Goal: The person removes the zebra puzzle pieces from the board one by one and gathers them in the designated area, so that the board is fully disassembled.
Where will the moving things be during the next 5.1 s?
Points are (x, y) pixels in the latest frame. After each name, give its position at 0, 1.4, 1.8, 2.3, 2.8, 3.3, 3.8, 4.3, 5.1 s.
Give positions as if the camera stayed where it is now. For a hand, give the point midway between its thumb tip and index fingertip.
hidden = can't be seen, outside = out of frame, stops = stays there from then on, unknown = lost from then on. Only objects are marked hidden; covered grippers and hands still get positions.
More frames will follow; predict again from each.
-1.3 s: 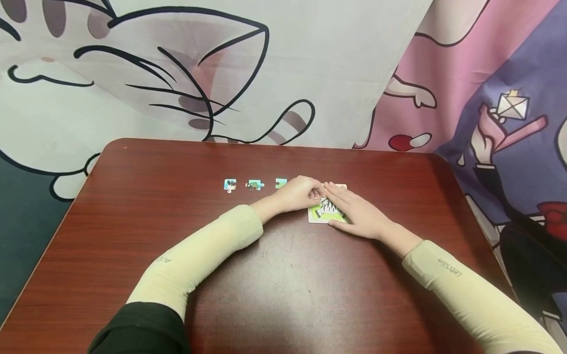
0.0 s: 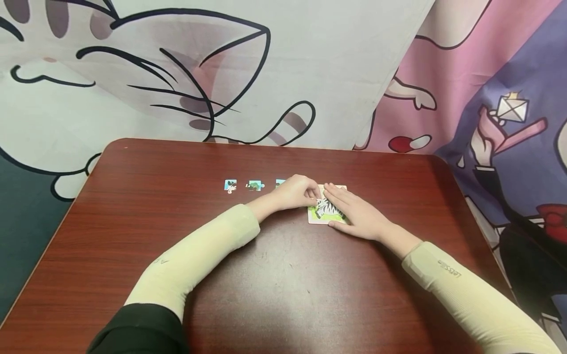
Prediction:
zebra face puzzle piece with pink patch: (318, 204) (257, 212) (244, 211) (233, 208) (229, 206) stops
left hand: (317, 202) (255, 210) (242, 210) (230, 207) (227, 202) (226, 203) (228, 202) (228, 202) (257, 192)

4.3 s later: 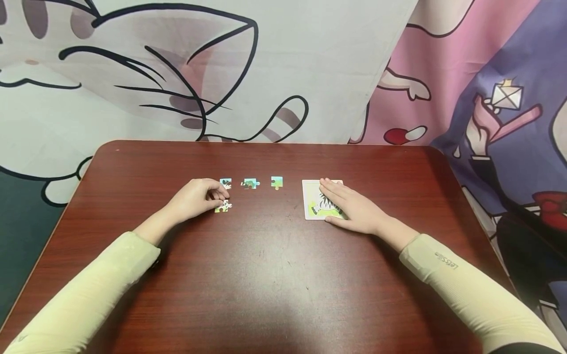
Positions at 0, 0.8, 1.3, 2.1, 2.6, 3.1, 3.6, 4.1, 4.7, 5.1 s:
left hand: (223, 201) (252, 190) (281, 184) (314, 193) (319, 194) stops

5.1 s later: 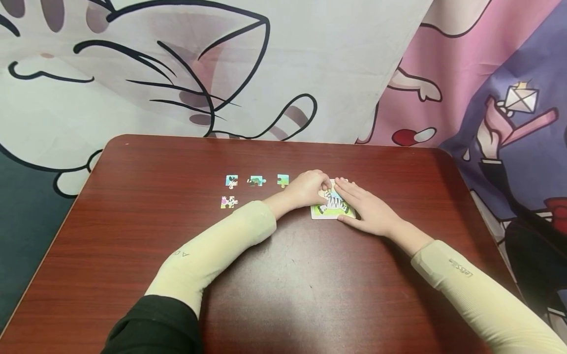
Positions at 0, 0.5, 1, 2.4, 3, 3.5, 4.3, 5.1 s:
striped zebra body puzzle piece: (334, 199) (334, 198) (333, 198) (309, 197) (286, 198) (268, 199) (253, 202) (254, 202)
left hand: (329, 195) (330, 193) (332, 190) (309, 187) (286, 189) (267, 189) (252, 192) (252, 192)

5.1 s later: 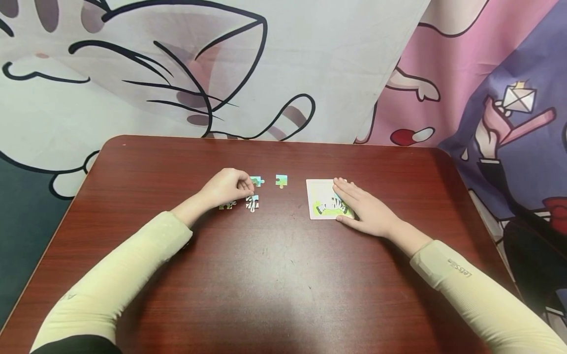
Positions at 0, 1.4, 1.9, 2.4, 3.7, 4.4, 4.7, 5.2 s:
left hand: (250, 193) (252, 190) (266, 187) (298, 185) (329, 191) (333, 195) stops

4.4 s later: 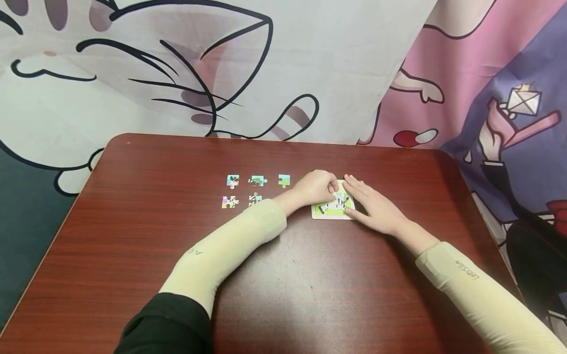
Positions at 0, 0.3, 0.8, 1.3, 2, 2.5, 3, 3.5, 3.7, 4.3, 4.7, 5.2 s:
zebra rump puzzle piece with blue and green: (344, 199) (344, 198) (344, 198) (344, 198) (344, 199) (344, 198) (344, 197) (345, 198) (345, 197) (331, 195) (315, 194) (295, 200)
left hand: (336, 195) (338, 196) (339, 197) (341, 199) (341, 198) (342, 198) (342, 198) (345, 195) (345, 195) (330, 191) (311, 189) (293, 195)

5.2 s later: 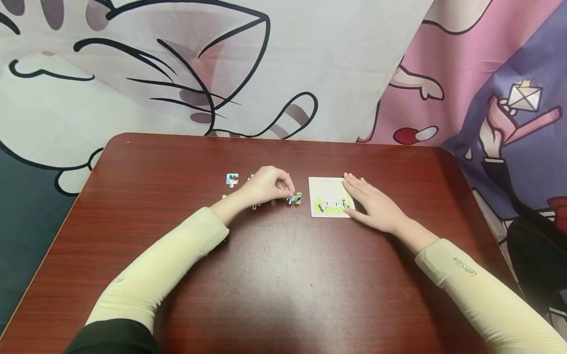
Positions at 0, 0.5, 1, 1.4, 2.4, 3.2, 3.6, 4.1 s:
zebra rump puzzle piece with blue and green: (294, 199) (282, 200) (282, 200) (282, 201) (284, 204) hidden hidden hidden
left hand: (292, 194) (280, 195) (279, 195) (280, 196) (300, 193) (320, 196) (321, 201) (323, 206)

